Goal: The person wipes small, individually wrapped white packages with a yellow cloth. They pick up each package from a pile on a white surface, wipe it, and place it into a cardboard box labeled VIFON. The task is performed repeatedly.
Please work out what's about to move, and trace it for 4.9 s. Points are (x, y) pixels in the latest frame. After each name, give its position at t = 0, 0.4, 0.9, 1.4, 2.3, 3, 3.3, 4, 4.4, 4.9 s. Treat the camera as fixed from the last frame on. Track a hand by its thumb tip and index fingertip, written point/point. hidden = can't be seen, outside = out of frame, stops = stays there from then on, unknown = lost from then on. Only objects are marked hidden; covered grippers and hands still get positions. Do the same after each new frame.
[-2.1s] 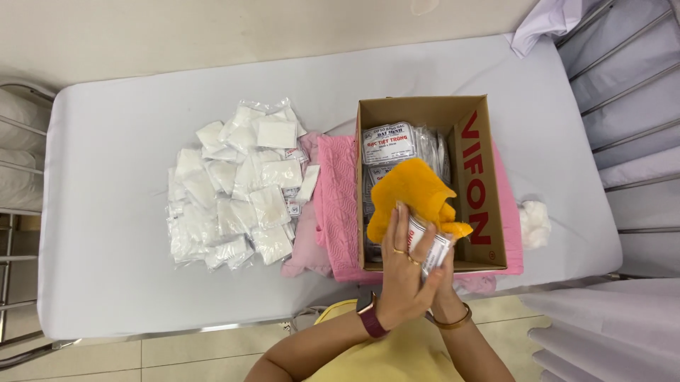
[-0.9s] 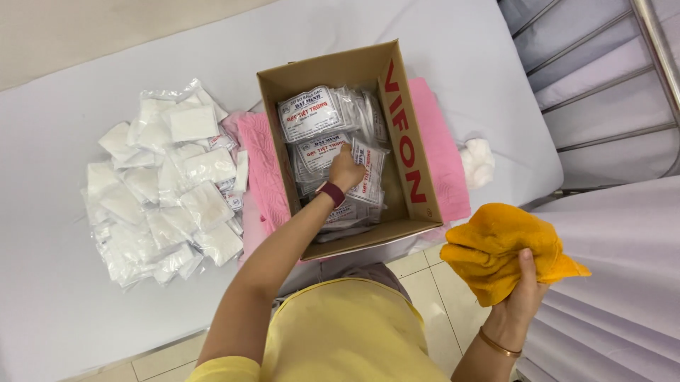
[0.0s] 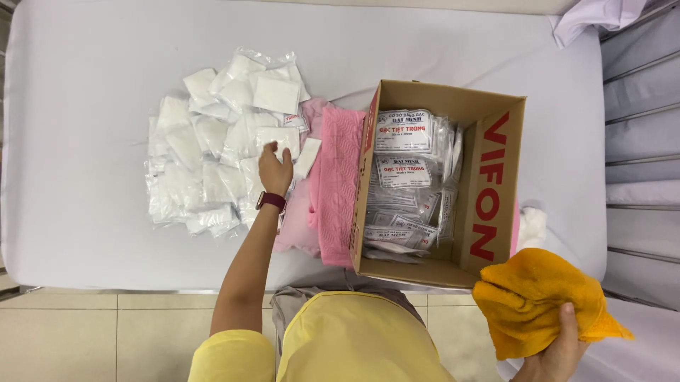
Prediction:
yellow cloth: (540, 302) (499, 287) (476, 237) (476, 208) (467, 222) (418, 231) (434, 250) (520, 278) (542, 292) (532, 294)
wrapped white gauze packet: (307, 157) (315, 147) (398, 201) (417, 273) (424, 239) (366, 180) (402, 233) (445, 190) stops
left hand: (287, 150)/(275, 143) (326, 163)/(306, 151) (384, 241)/(388, 200) (413, 243)/(442, 238) (428, 241)/(431, 219) (375, 201)/(403, 191) (395, 212)/(423, 206) (426, 200)/(421, 157) (442, 209)/(455, 187) (448, 223)/(454, 196)
right hand: (566, 304)/(589, 288) (521, 293)/(536, 274) (474, 270)/(485, 233) (438, 260)/(448, 226) (496, 208)/(465, 193) (372, 283)/(378, 254) (398, 253)/(422, 213) (532, 267)/(542, 256) (574, 294)/(584, 288) (568, 299)/(576, 293)

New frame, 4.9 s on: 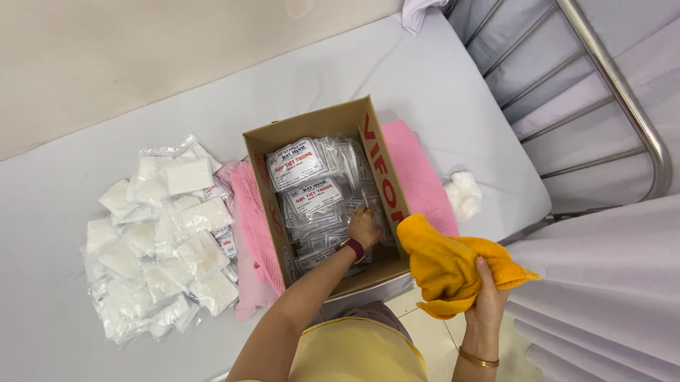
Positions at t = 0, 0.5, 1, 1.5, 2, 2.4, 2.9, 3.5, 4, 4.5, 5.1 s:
yellow cloth: (455, 267) (457, 266) (441, 256) (411, 256) (365, 237) (380, 245) (314, 287) (320, 267) (338, 294) (347, 284) (328, 271)
wrapped white gauze packet: (370, 204) (370, 202) (348, 214) (348, 214) hidden hidden hidden hidden hidden hidden hidden
wrapped white gauze packet: (202, 255) (202, 255) (187, 258) (211, 246) (262, 234) (288, 238) (311, 246) (319, 255) (316, 251) (282, 244) (309, 236)
left hand: (377, 231)/(373, 204) (388, 227)/(370, 198) (193, 264)/(181, 259) (211, 260)/(208, 267) (251, 263)/(241, 267) (279, 262)/(270, 264) (302, 290)/(295, 261) (307, 268)/(323, 244) (287, 265)/(292, 231) (280, 254)/(293, 238) (312, 261)/(319, 235)
right hand: (481, 260)/(489, 250) (482, 260)/(489, 246) (459, 246)/(471, 230) (424, 249)/(432, 233) (384, 243)/(388, 222) (415, 254)/(405, 221) (316, 292)/(345, 244) (313, 251)/(307, 223) (326, 281)/(335, 242) (358, 282)/(359, 254) (325, 285)/(328, 255)

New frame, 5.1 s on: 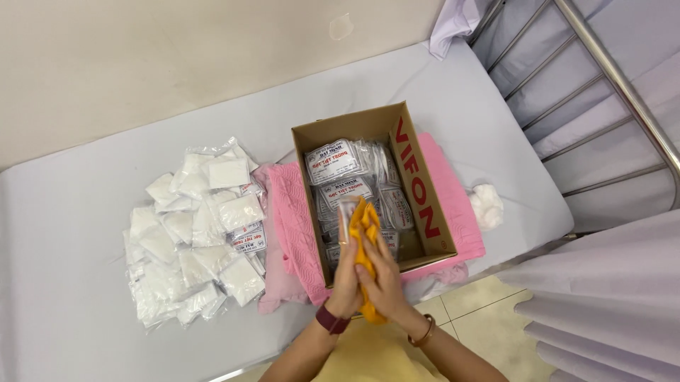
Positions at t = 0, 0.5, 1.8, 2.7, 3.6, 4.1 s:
yellow cloth: (367, 249) (396, 246) (431, 278) (389, 293) (367, 238) (356, 235)
wrapped white gauze packet: (347, 221) (386, 227) hidden hidden hidden hidden
wrapped white gauze packet: (242, 281) (242, 281) (242, 281) (233, 261) (357, 260) (355, 255)
left hand: (354, 238)/(358, 219) (386, 245)/(388, 221) (320, 171)/(310, 153) (240, 277)/(223, 279) (367, 286)/(340, 242) (349, 243)/(369, 225)
right hand: (364, 262)/(367, 235) (399, 225)/(400, 206) (455, 255)/(448, 244) (406, 263)/(400, 255) (367, 242)/(361, 225) (354, 240)/(349, 214)

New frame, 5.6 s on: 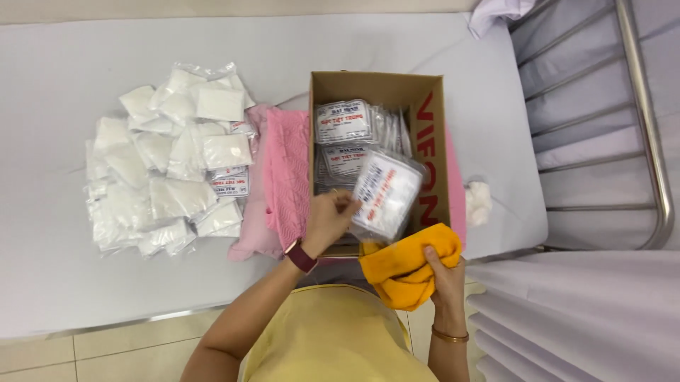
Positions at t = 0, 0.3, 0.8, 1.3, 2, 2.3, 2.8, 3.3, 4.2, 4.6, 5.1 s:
yellow cloth: (410, 265) (441, 282) (445, 282) (430, 264) (379, 225) (381, 234) (392, 237) (362, 221) (380, 281) (402, 286) (433, 306)
wrapped white gauze packet: (386, 195) (398, 178) (380, 186) hidden hidden hidden hidden hidden hidden hidden hidden
wrapped white gauze packet: (192, 197) (192, 197) (192, 197) (195, 202) (275, 202) (355, 238) (315, 214) (355, 234) (385, 226) (355, 188) (396, 174)
left hand: (359, 205)/(355, 201) (382, 189)/(389, 172) (380, 171)/(371, 144) (196, 220)/(185, 224) (277, 232)/(270, 233) (322, 250)/(315, 222) (308, 211)/(327, 212) (338, 237)/(363, 211) (353, 220)/(362, 215) (341, 180)/(340, 184) (400, 189)/(402, 188)
right hand: (427, 247)/(431, 236) (472, 265)/(473, 257) (478, 270)/(478, 256) (447, 245)/(447, 231) (398, 216)/(395, 202) (368, 229)/(369, 214) (408, 239)/(413, 214) (359, 209)/(363, 185) (374, 248)/(377, 228) (413, 269)/(411, 262) (442, 288)/(442, 280)

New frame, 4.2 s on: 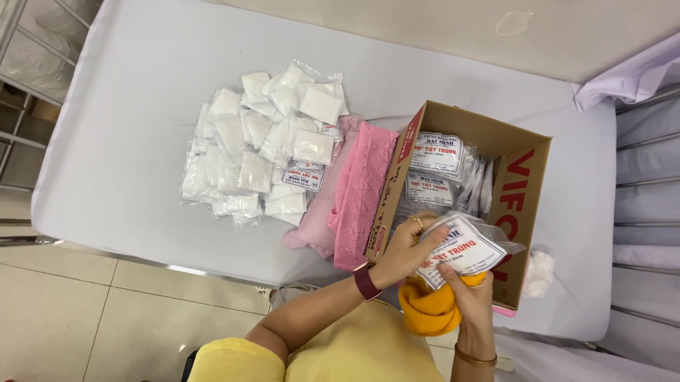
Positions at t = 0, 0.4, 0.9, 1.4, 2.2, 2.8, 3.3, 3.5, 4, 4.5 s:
yellow cloth: (436, 302) (451, 316) (474, 348) (468, 324) (446, 308) (429, 267) (416, 245) (456, 227) (440, 237) (403, 276)
wrapped white gauze packet: (461, 250) (436, 206) (460, 209) hidden hidden hidden hidden hidden hidden hidden
wrapped white gauze packet: (255, 172) (255, 172) (255, 172) (255, 172) (268, 174) (361, 225) (410, 216) (426, 239) (424, 221) (448, 272)
left hand: (445, 232)/(451, 231) (427, 194)/(423, 198) (460, 224)/(462, 224) (323, 122)/(317, 113) (272, 178)/(247, 178) (347, 236)/(343, 194) (395, 237)/(408, 214) (407, 265)/(418, 230) (403, 234)/(419, 225) (440, 260)/(421, 225)
right hand: (439, 268)/(446, 250) (469, 303)/(466, 296) (489, 333)/(489, 326) (485, 314)/(485, 301) (465, 295)/(468, 285) (453, 255)/(452, 245) (394, 260)/(403, 235) (439, 243)/(447, 220) (418, 264)/(432, 236) (420, 304)/(433, 272)

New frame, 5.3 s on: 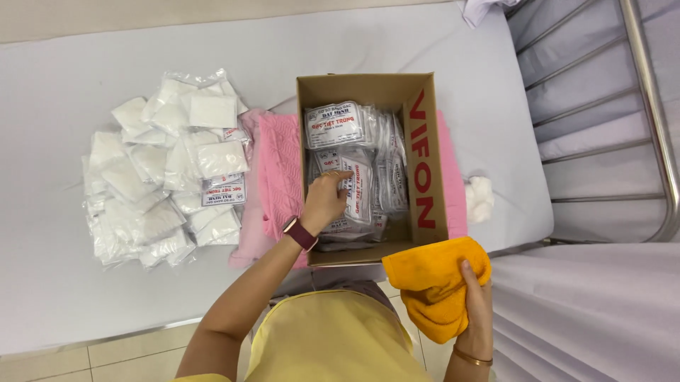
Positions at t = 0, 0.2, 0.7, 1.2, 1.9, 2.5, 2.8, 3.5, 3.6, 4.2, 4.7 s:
yellow cloth: (438, 284) (444, 287) (461, 289) (458, 284) (459, 282) (465, 276) (453, 250) (430, 237) (418, 235) (343, 243) (332, 227)
wrapped white gauze packet: (351, 189) (375, 216) (376, 206) (366, 216) (364, 217) hidden hidden hidden hidden hidden hidden
wrapped white gauze packet: hidden hidden hidden hidden hidden hidden hidden (177, 236) (177, 245) (282, 240) (323, 263)
wrapped white gauze packet: hidden hidden hidden hidden hidden hidden hidden hidden hidden (259, 195) (253, 210)
left hand: (342, 189)/(351, 171) (369, 215)/(374, 212) (363, 205)/(379, 201) (348, 216)/(346, 217) (371, 234)/(370, 233) (297, 169)/(295, 156) (190, 214)/(155, 199) (193, 249)/(165, 227) (196, 240)/(165, 228) (287, 265)/(280, 237) (309, 261)/(329, 232)
right hand: (466, 261)/(459, 250) (467, 267)/(463, 255) (488, 272)/(488, 261) (484, 266)/(485, 254) (483, 264)/(483, 254) (486, 256)/(485, 242) (474, 233)/(470, 219) (446, 217)/(448, 206) (431, 216)/(435, 201) (345, 250)/(341, 235) (319, 235)/(316, 205)

